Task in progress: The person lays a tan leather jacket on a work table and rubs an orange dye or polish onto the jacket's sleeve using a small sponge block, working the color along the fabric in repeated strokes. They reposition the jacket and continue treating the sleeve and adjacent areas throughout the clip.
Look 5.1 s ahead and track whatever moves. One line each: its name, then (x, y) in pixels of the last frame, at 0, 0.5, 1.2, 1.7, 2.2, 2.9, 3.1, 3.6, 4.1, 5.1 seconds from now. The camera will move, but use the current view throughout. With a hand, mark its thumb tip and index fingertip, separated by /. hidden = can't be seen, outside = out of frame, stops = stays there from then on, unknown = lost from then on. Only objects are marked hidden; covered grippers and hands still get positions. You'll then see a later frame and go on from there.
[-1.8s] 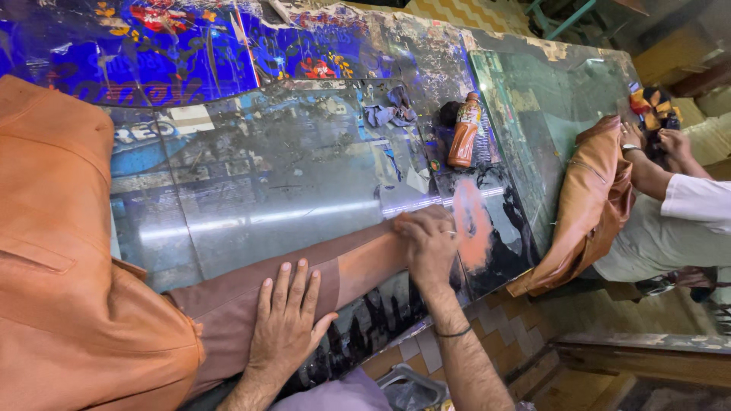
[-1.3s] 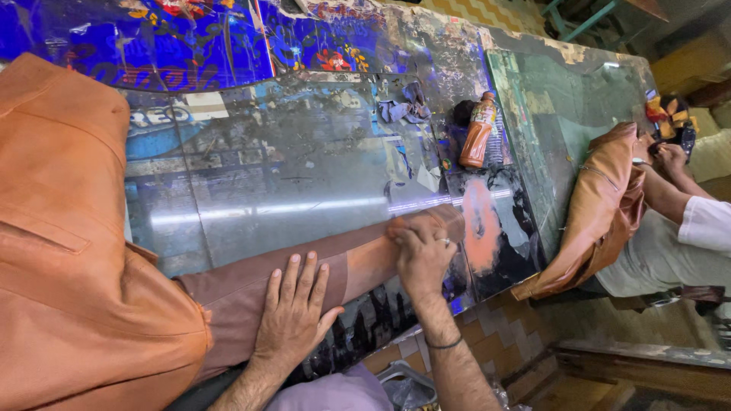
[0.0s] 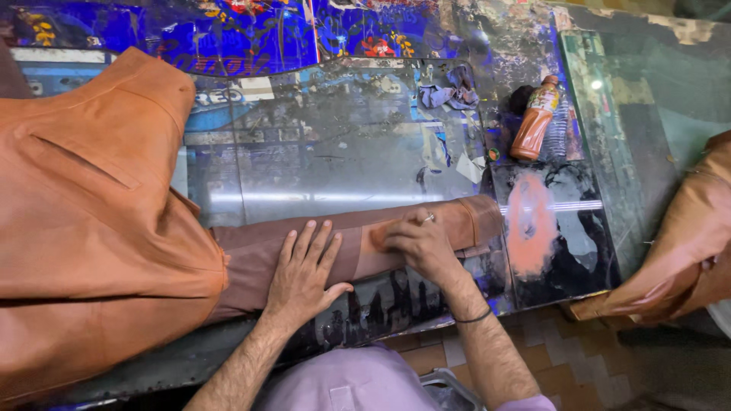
orange sponge block: (383, 236) (383, 259) (470, 219) (465, 219) (506, 276) (521, 272) (520, 271) (520, 278) (516, 287) (627, 259)
orange dye bottle: (536, 120) (536, 120) (536, 120) (536, 120) (536, 120) (536, 121) (536, 121) (535, 132) (493, 151) (509, 149)
tan leather jacket: (114, 228) (122, 239) (162, 236) (185, 228) (529, 248) stops
left hand: (351, 292)/(338, 235) (359, 289)/(346, 234) (363, 291)/(350, 239) (365, 289)/(350, 239) (438, 214)/(434, 177) (591, 139)/(545, 104) (585, 140)/(554, 105) (581, 160)/(573, 115) (534, 181)/(526, 143) (560, 172)/(551, 134)
right hand: (391, 255)/(375, 251) (407, 261)/(392, 259) (475, 237)/(465, 226) (462, 237)/(453, 225) (521, 275)/(525, 263) (532, 267)/(537, 255) (531, 266)/(535, 253) (535, 269)/(539, 255) (534, 278)/(538, 262) (643, 253)/(645, 242)

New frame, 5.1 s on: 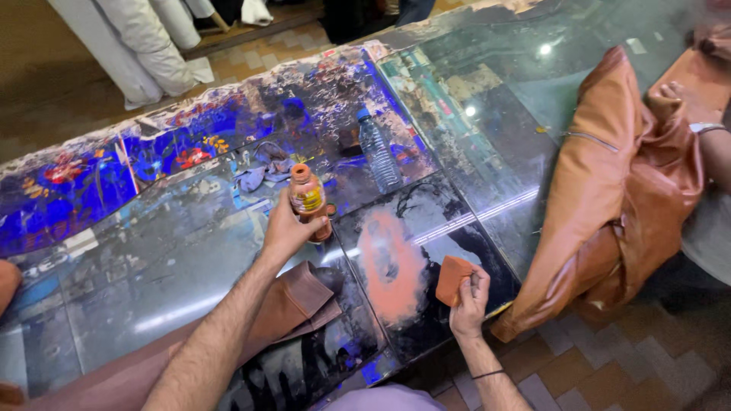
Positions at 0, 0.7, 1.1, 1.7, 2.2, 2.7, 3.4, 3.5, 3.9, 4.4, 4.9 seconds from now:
orange sponge block: (453, 280) (452, 282) (453, 284) (449, 284) (449, 284) (449, 284) (448, 284) (448, 284) (443, 273) (398, 241) (436, 281)
orange dye bottle: (308, 202) (329, 222) (324, 225) (322, 222) (321, 221) (318, 218) (317, 216) (316, 216) (320, 218) (325, 212) (344, 179)
left hand: (327, 218)/(304, 184) (322, 240)/(326, 212) (325, 229)/(333, 213) (326, 224)/(335, 209) (327, 221)/(338, 204) (328, 220)/(340, 203) (327, 218)/(340, 200) (325, 219)/(339, 201) (328, 218)/(341, 201) (326, 220)/(340, 194) (369, 179)/(352, 164)
right hand: (465, 268)/(469, 252) (464, 269)/(467, 252) (464, 270)/(466, 255) (461, 272)/(461, 257) (459, 273)/(460, 258) (459, 273)/(460, 258) (457, 273)/(458, 259) (457, 274)/(457, 259) (449, 260)/(448, 250) (403, 226)/(393, 219) (450, 272)/(439, 258)

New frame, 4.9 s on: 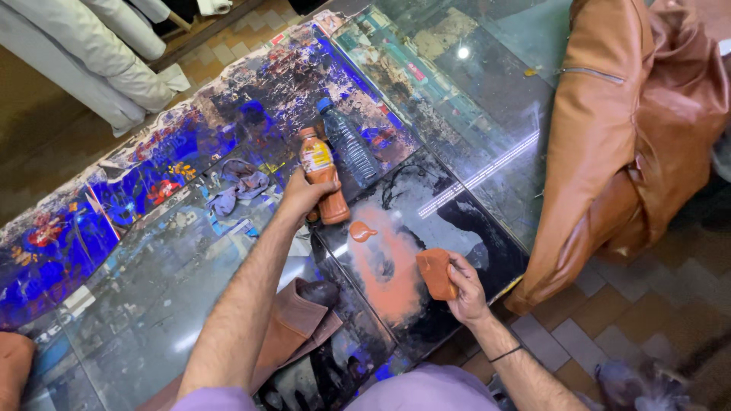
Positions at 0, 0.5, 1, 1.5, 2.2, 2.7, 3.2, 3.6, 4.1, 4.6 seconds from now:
orange sponge block: (436, 274) (421, 266) (376, 240) (398, 261) (341, 318) (255, 380) outside outside outside (163, 392)
orange dye bottle: (323, 177) (334, 158) (342, 149) stops
tan leather jacket: (286, 331) (286, 331) (286, 331) outside outside outside outside outside outside outside
left hand: (341, 179)/(322, 165) (343, 170)/(299, 149) (200, 360)/(171, 348) outside outside outside outside outside outside outside
right hand: (449, 262)/(436, 247) (421, 268)/(421, 244) (383, 255)/(373, 240) (402, 273)/(397, 261) (336, 319)/(335, 304) (260, 395)/(257, 383) outside outside outside (175, 402)/(160, 397)

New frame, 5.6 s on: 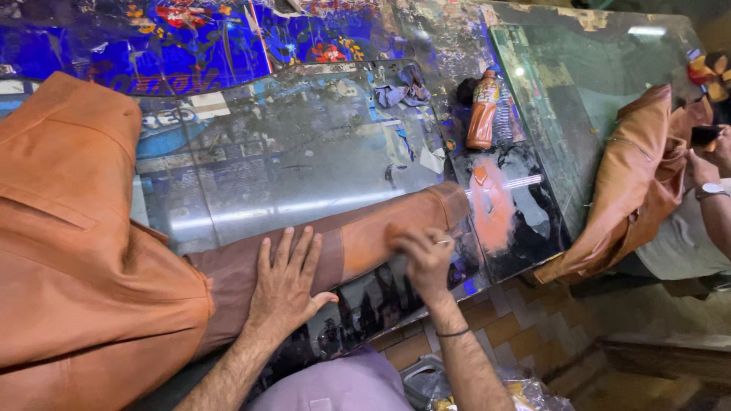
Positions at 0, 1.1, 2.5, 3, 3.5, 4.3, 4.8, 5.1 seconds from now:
orange sponge block: (396, 234) (435, 232) (408, 257) (380, 271) (406, 244) (389, 269) (356, 286) (345, 292)
tan leather jacket: (97, 274) (137, 282) (132, 290) (132, 286) (123, 285) (115, 284) (112, 292) (104, 291)
left hand: (337, 302)/(317, 236) (340, 307)/(321, 240) (343, 306)/(322, 243) (343, 308)/(323, 242) (342, 305)/(322, 242) (340, 309)/(322, 242) (319, 324)/(321, 240) (318, 325)/(321, 240)
right hand: (408, 245)/(393, 240) (439, 243)/(431, 239) (408, 271)/(405, 261) (388, 279)/(383, 273) (406, 258)/(405, 249) (386, 279)/(386, 271) (360, 292)/(360, 281) (352, 296)/(353, 287)

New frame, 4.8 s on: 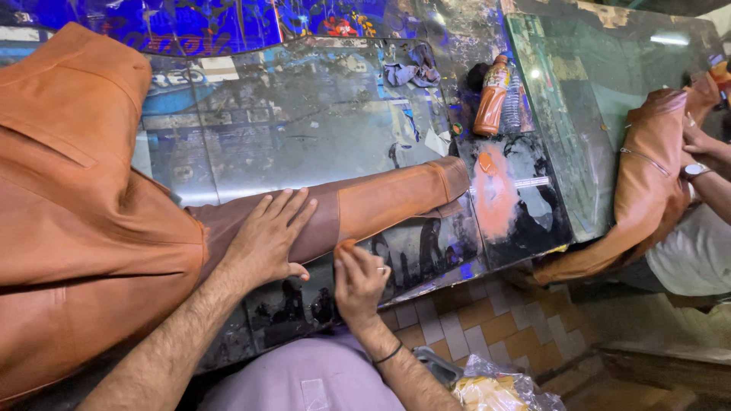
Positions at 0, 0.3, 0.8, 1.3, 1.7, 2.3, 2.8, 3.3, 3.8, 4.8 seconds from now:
orange sponge block: (345, 249) (334, 254) (361, 240) (388, 230) (354, 241) (342, 236) (331, 230) (344, 207) (334, 244) (334, 186)
tan leather jacket: (103, 223) (95, 221) (78, 226) (86, 221) (90, 221) (80, 222) (78, 218) (75, 221) (75, 221) (62, 226)
right hand: (349, 255)/(350, 245) (341, 259)/(343, 249) (351, 254)/(351, 244) (384, 241)/(389, 230) (356, 255)/(353, 246) (351, 242)/(341, 237) (352, 242)/(342, 233) (349, 219)/(338, 214) (343, 262)/(330, 250) (343, 193)/(335, 189)

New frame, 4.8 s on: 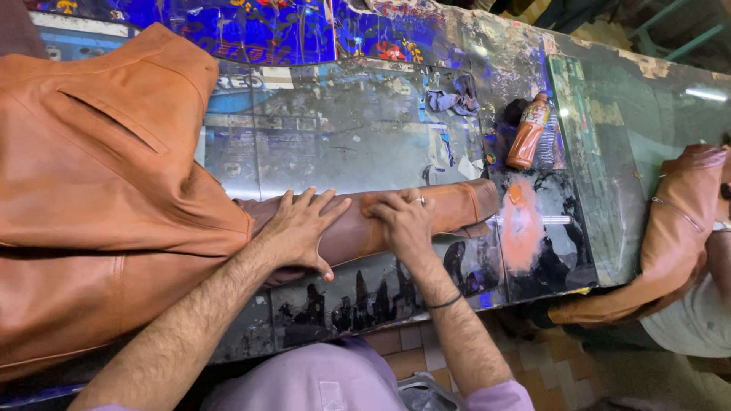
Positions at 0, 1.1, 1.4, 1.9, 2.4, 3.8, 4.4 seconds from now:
orange sponge block: (372, 204) (369, 242) (379, 270) (363, 258) (384, 230) (411, 223) (420, 210)
tan leather jacket: (126, 211) (124, 208) (128, 211) (138, 212) (136, 206) (138, 193) (168, 209)
left hand: (326, 284)/(346, 200) (326, 283)/(346, 199) (325, 284)/(345, 201) (325, 286)/(344, 203) (325, 287)/(344, 202) (338, 246)/(339, 203) (345, 244)/(340, 209)
right hand: (380, 211)/(373, 207) (379, 260)/(366, 253) (379, 287)/(370, 280) (378, 270)/(368, 263) (395, 244)/(392, 231) (418, 237)/(418, 225) (432, 220)/(424, 211)

